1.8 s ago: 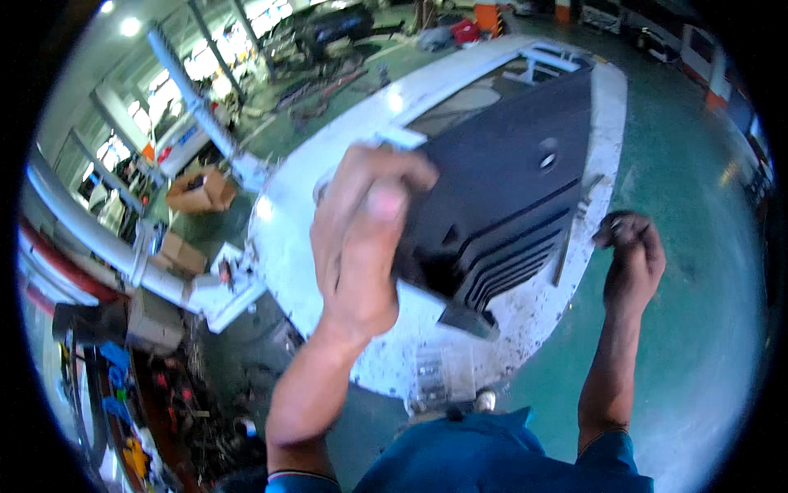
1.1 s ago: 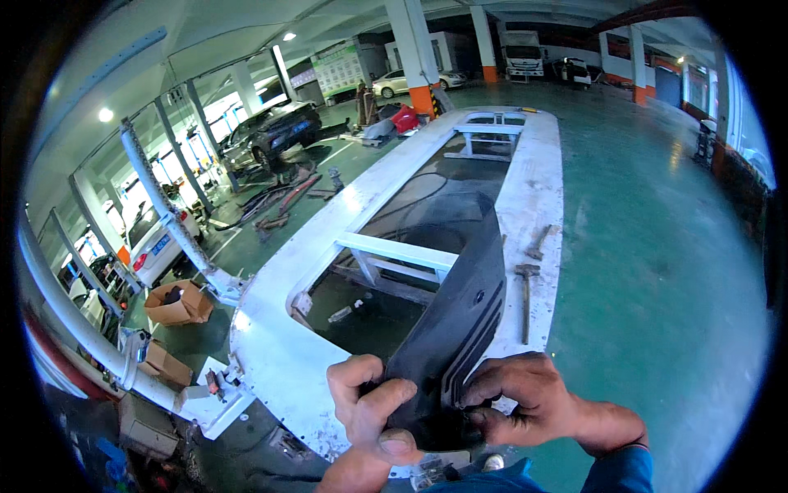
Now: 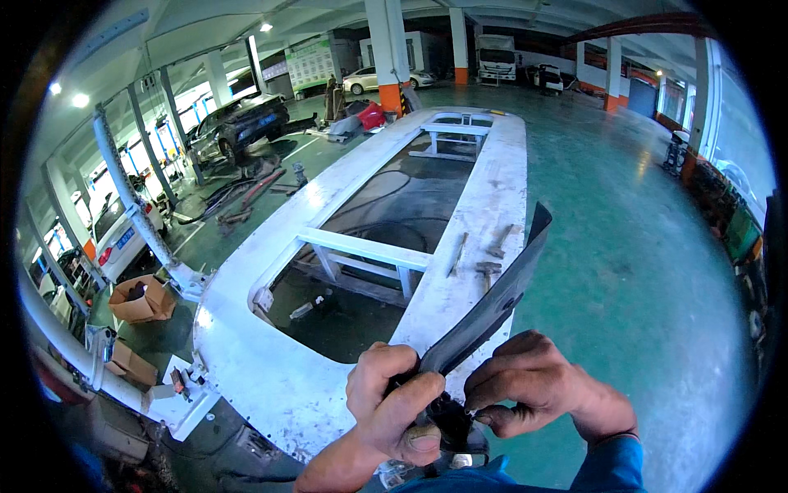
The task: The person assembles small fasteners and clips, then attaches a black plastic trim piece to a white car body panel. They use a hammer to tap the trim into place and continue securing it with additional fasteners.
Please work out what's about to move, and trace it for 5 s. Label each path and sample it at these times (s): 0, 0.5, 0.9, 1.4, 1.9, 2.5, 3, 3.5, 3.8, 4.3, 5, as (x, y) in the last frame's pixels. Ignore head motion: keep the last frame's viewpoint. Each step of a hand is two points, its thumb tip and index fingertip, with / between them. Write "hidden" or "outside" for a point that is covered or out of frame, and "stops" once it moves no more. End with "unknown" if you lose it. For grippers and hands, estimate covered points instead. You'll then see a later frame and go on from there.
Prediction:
black ribbed plastic trim panel: (490, 311) (488, 315) (480, 315) (480, 304) (481, 290) (474, 304) (487, 280) (501, 282) (506, 285) (513, 291) (506, 270)
small metal fastener clip: (472, 414) hidden hidden hidden hidden hidden (458, 365) (470, 367) (472, 370) hidden hidden
left hand: (436, 456)/(439, 378) (419, 448)/(423, 370) (415, 457)/(424, 373) (422, 418)/(426, 357) (425, 425)/(431, 361) (451, 380)/(441, 368) (420, 355)/(425, 343) (452, 355)/(446, 344) (456, 358)/(449, 347) (459, 362)/(451, 356) (455, 334)/(439, 338)
right hand: (482, 416)/(479, 404) (469, 415)/(466, 405) (470, 417)/(467, 404) (473, 398)/(467, 397) (479, 403)/(481, 386) (479, 394)/(481, 387) (468, 368)/(462, 357) (482, 372)/(476, 362) (488, 371)/(481, 362) (488, 381)/(486, 370) (490, 374)/(500, 353)

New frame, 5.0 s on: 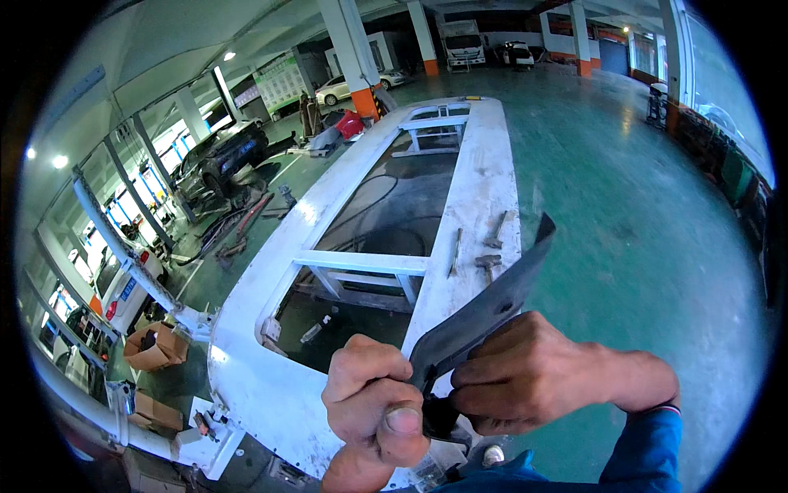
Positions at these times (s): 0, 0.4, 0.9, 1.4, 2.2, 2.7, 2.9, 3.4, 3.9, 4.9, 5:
black ribbed plastic trim panel: (480, 316) (467, 297) (445, 290) (421, 296) (403, 304) (417, 302) (413, 298) (404, 303) (400, 308) (415, 305) (412, 304)
left hand: (417, 410)/(415, 395) (412, 419)/(404, 391) (385, 401)/(387, 390) (359, 379)/(364, 387) (322, 393)/(350, 390) (338, 387)/(356, 384) (331, 380)/(353, 385) (317, 381)/(342, 390) (329, 390)/(346, 394) (308, 377)/(335, 396) (306, 376)/(334, 395)
right hand: (480, 420)/(487, 400) (468, 408)/(473, 389) (453, 400)/(454, 383) (436, 405)/(439, 383) (420, 402)/(398, 388) (414, 399)/(406, 391) (412, 404)/(416, 391) (412, 411)/(409, 394) (395, 405)/(404, 392) (372, 401)/(418, 402) (369, 398)/(418, 402)

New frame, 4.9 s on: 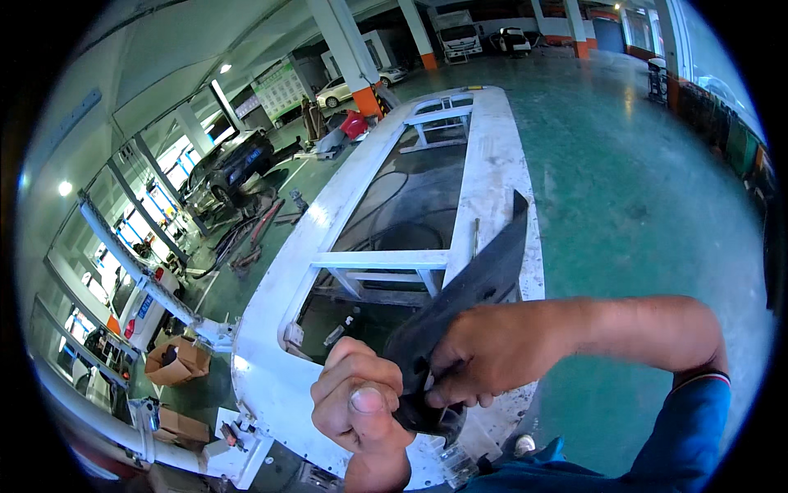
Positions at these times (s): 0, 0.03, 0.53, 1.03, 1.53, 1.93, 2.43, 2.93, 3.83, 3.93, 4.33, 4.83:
black ribbed plastic trim panel: (465, 296) (462, 295) (445, 304) (442, 301) (439, 302) (424, 297) (412, 303) (407, 308) (416, 293) (415, 292) (410, 290) (394, 298)
left hand: (366, 384)/(388, 399) (363, 383)/(386, 399) (323, 393)/(361, 405) (334, 398)/(367, 403) (341, 390)/(370, 398) (321, 388)/(353, 397) (307, 390)/(342, 395) (318, 393)/(348, 399) (329, 386)/(356, 393) (328, 384)/(357, 393) (323, 380)/(357, 394) (320, 385)/(344, 394)
right hand: (426, 401)/(469, 396) (424, 398)/(469, 396) (410, 381)/(445, 403) (412, 385)/(444, 407) (410, 395)/(439, 413) (401, 389)/(418, 409) (396, 385)/(418, 407) (429, 401)/(408, 381) (432, 391)/(427, 376) (432, 389)/(426, 377) (428, 396)/(425, 377) (405, 391)/(413, 376)

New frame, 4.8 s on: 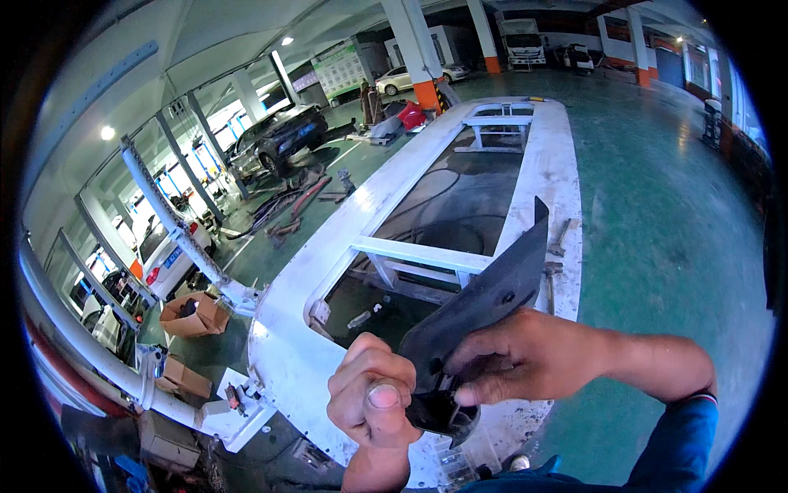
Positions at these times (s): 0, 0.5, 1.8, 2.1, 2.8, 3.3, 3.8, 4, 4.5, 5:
black ribbed plastic trim panel: (483, 306) (499, 320) (481, 330) (485, 330) (473, 339) (480, 338) (429, 342) (426, 342) (419, 331) (385, 335)
left hand: (395, 386)/(404, 395) (413, 397)/(416, 405) (350, 400)/(390, 411) (350, 397)/(383, 409) (340, 388)/(376, 401) (323, 387)/(369, 404) (277, 361)/(315, 384) (281, 370)/(314, 389) (290, 349)/(305, 373) (245, 348)/(265, 361)
right hand: (470, 401)/(474, 385) (452, 408)/(465, 426) (434, 411)/(451, 425) (438, 406)/(455, 428) (424, 395)/(438, 425) (413, 416)/(431, 427) (459, 388)/(454, 375) (462, 398)/(458, 384) (489, 410)/(486, 400) (516, 402)/(516, 399)

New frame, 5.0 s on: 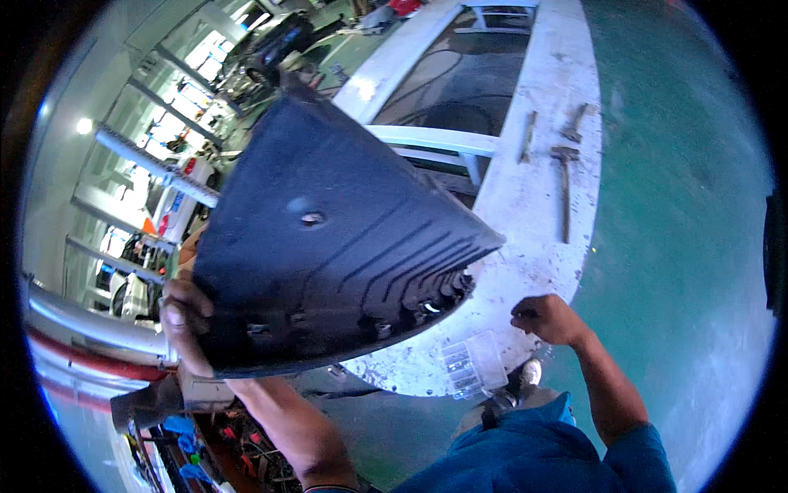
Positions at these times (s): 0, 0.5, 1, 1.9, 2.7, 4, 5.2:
black ribbed plastic trim panel: (326, 253) (323, 246) (381, 255) (428, 206) (450, 44) (478, 31) (464, 22)
steel chisel bar: (528, 137) (528, 137) (528, 137) (532, 120) outside outside outside
left hand: (166, 309)/(192, 315) (168, 290)/(179, 273) (393, 222)/(398, 215) (376, 183)/(387, 188) (345, 43)/(361, 88) (407, 32)/(407, 66) (396, 24)/(398, 64)
right hand: (514, 322)/(516, 316) (547, 327)/(549, 326) (576, 226)/(579, 230) (530, 134)/(527, 135) (584, 52)/(543, 41) (601, 102)/(522, 42) (595, 97)/(523, 35)

